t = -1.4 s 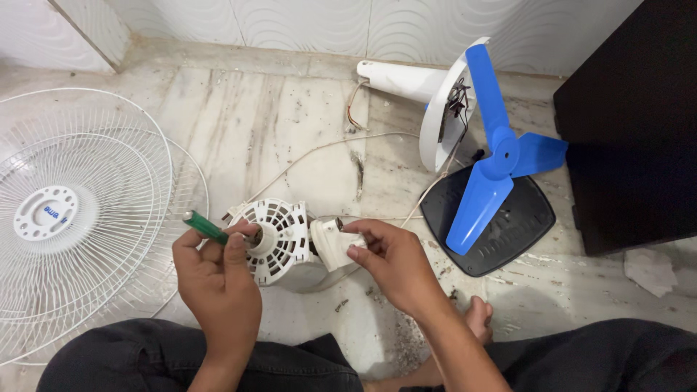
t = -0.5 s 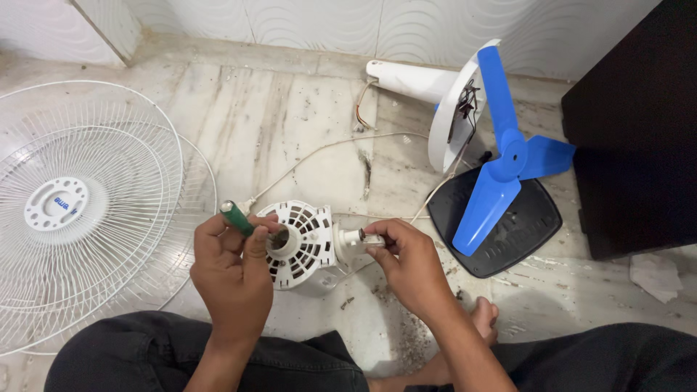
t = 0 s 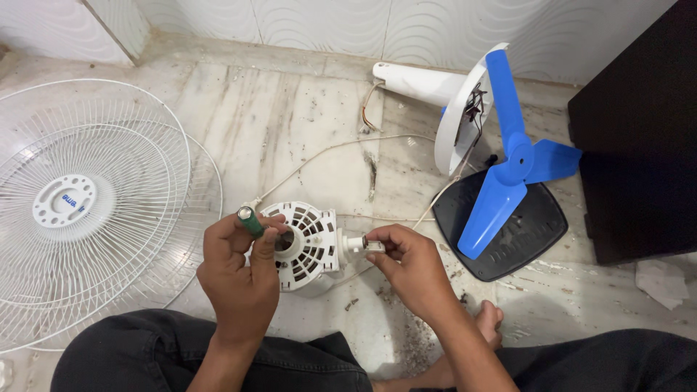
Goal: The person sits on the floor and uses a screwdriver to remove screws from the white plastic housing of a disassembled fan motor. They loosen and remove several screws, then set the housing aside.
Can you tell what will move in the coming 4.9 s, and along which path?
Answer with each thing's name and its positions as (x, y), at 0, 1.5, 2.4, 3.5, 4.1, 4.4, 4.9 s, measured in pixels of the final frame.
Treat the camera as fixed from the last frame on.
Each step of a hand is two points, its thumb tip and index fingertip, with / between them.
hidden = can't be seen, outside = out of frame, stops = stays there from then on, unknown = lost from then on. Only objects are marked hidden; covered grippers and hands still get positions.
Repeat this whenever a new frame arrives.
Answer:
white fan motor housing: (305, 247) (295, 239) (286, 252) (290, 252) (294, 247) (294, 246) (292, 235)
green screwdriver: (252, 223) (285, 271) hidden (292, 290) (268, 260) (272, 261) (267, 245)
left hand: (272, 228)/(258, 219) (289, 253)/(272, 246) (314, 282)/(300, 287) (285, 268)/(273, 266) (273, 242)/(254, 235) (281, 240)/(255, 235) (273, 229)/(251, 222)
right hand: (369, 259)/(368, 241) (307, 272)/(317, 238) (308, 289)/(325, 254) (318, 301)/(342, 250) (350, 283)/(343, 257) (355, 275)/(348, 248) (350, 267)/(345, 240)

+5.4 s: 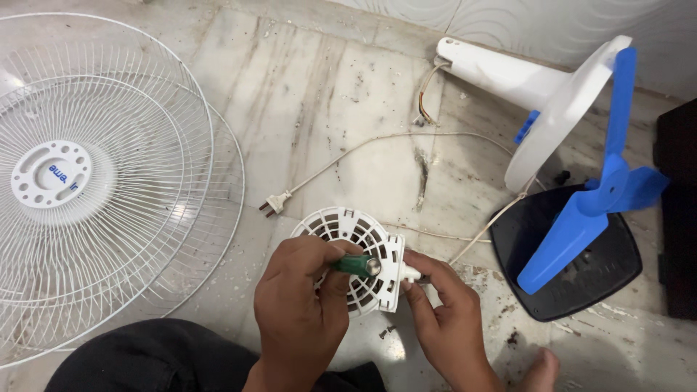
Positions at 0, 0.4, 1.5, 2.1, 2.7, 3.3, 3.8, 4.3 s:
white fan motor housing: (354, 253) (357, 259) (361, 292) (363, 280) (359, 282) (352, 284) (350, 281) (346, 286)
green screwdriver: (353, 265) (324, 260) (440, 328) (403, 307) (402, 312) (400, 309) (394, 303) (378, 310)
left hand: (351, 260)/(337, 248) (326, 263)/(313, 248) (365, 299)/(376, 281) (367, 263)/(378, 258) (361, 264)/(365, 252) (356, 263)/(359, 251) stops
right hand: (405, 283)/(404, 256) (407, 279)/(407, 251) (428, 344)/(433, 307) (387, 316)/(396, 293) (382, 317)/(394, 296) (377, 316)/(392, 294) (372, 305)/(388, 288) (365, 324)/(361, 288)

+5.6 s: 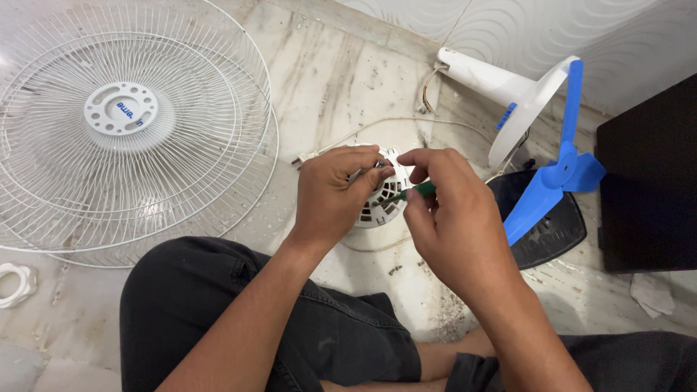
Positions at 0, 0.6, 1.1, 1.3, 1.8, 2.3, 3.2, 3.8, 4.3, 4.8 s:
green screwdriver: (414, 192) (378, 208) (461, 184) (406, 193) (390, 198) (391, 197) (438, 247) (458, 204) (460, 161) (463, 162)
small metal screw: hidden hidden hidden hidden hidden hidden (414, 260) (399, 257) stops
right hand: (408, 196)/(406, 161) (398, 204)/(405, 187) (428, 191)/(424, 188) (392, 213)/(397, 210) (379, 206)/(384, 208) (379, 205)/(381, 206) (418, 256)/(417, 259) (433, 210)/(427, 216) (429, 167)/(417, 173) (432, 168)/(417, 161)

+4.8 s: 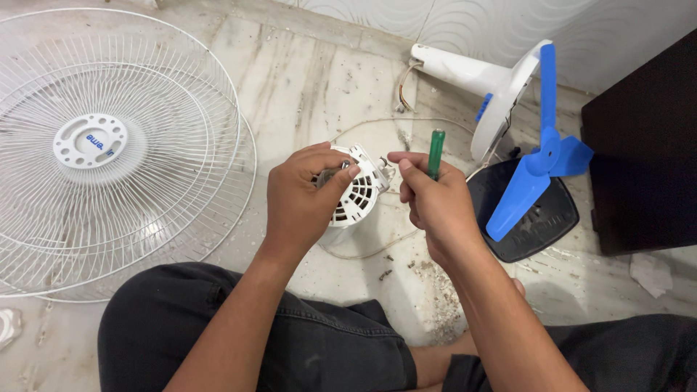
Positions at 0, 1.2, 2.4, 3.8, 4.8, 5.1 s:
white fan motor housing: (354, 188) (361, 195) (364, 189) (368, 165) stops
green screwdriver: (436, 156) (409, 167) (393, 150) (405, 147) (400, 153) (400, 154)
left hand: (355, 169)/(352, 161) (357, 174)/(354, 165) (357, 173)/(356, 168) (359, 148)/(360, 141) (369, 157)/(370, 150) (370, 157)/(370, 149)
right hand: (404, 165)/(390, 160) (384, 183)/(386, 191) (376, 162)/(374, 166) (386, 193)/(374, 135) (392, 182)/(377, 142) (391, 182)/(377, 141)

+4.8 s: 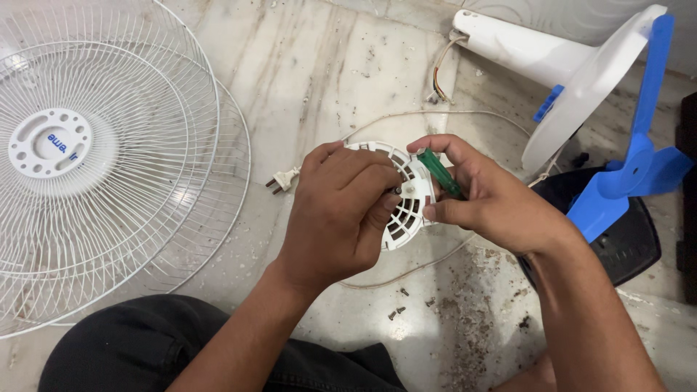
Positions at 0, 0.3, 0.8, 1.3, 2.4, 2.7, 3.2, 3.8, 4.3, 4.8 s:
white fan motor housing: (399, 198) (400, 198) (399, 196) (399, 195) (334, 167) (334, 172) (335, 156) (358, 183) (361, 177) (356, 177)
green screwdriver: (439, 173) (439, 174) (440, 171) (497, 144) (430, 172) (430, 175) (440, 168) (437, 180) (472, 162) (547, 147)
left hand: (396, 193)/(397, 182) (396, 193)/(397, 182) (394, 189)/(393, 178) (387, 193)/(391, 178) (252, 120)/(271, 121) (251, 119)/(271, 124) (281, 125)/(296, 129) (339, 151)/(340, 151) (349, 153)/(339, 154) (349, 155)/(340, 149)
right hand: (425, 213)/(408, 155) (425, 213)/(408, 153) (423, 211)/(408, 147) (465, 161)/(449, 132) (409, 184)/(410, 168) (412, 187)/(407, 165) (414, 180)/(417, 167) (414, 195)/(413, 185) (442, 165)/(432, 152) (503, 117)/(479, 147)

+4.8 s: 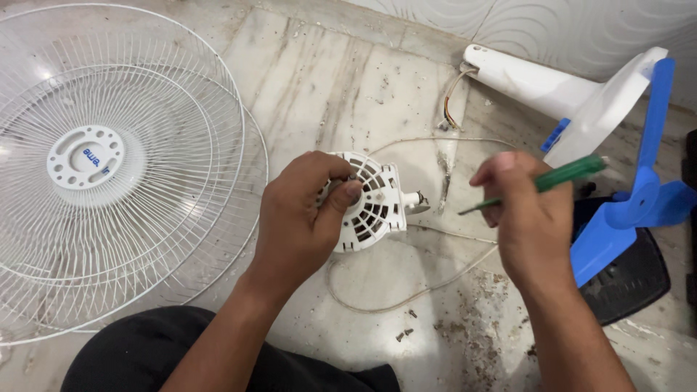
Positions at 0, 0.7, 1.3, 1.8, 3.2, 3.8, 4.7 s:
white fan motor housing: (364, 203) (356, 210) (353, 216) (354, 217) (361, 211) (365, 208) (388, 214)
green screwdriver: (542, 182) (430, 279) (426, 270) (400, 230) (458, 266) (457, 291) (470, 301)
left hand: (358, 182)/(349, 177) (348, 171)/(341, 172) (351, 175)/(341, 172) (353, 176)/(344, 175) (354, 176)/(345, 173) (359, 171)/(344, 169) (372, 232)/(378, 172)
right hand: (501, 153)/(479, 179) (410, 274)/(398, 261) (419, 256)/(400, 257) (374, 223)/(368, 245) (485, 273)/(462, 259) (455, 281)/(441, 269) (453, 283)/(440, 273)

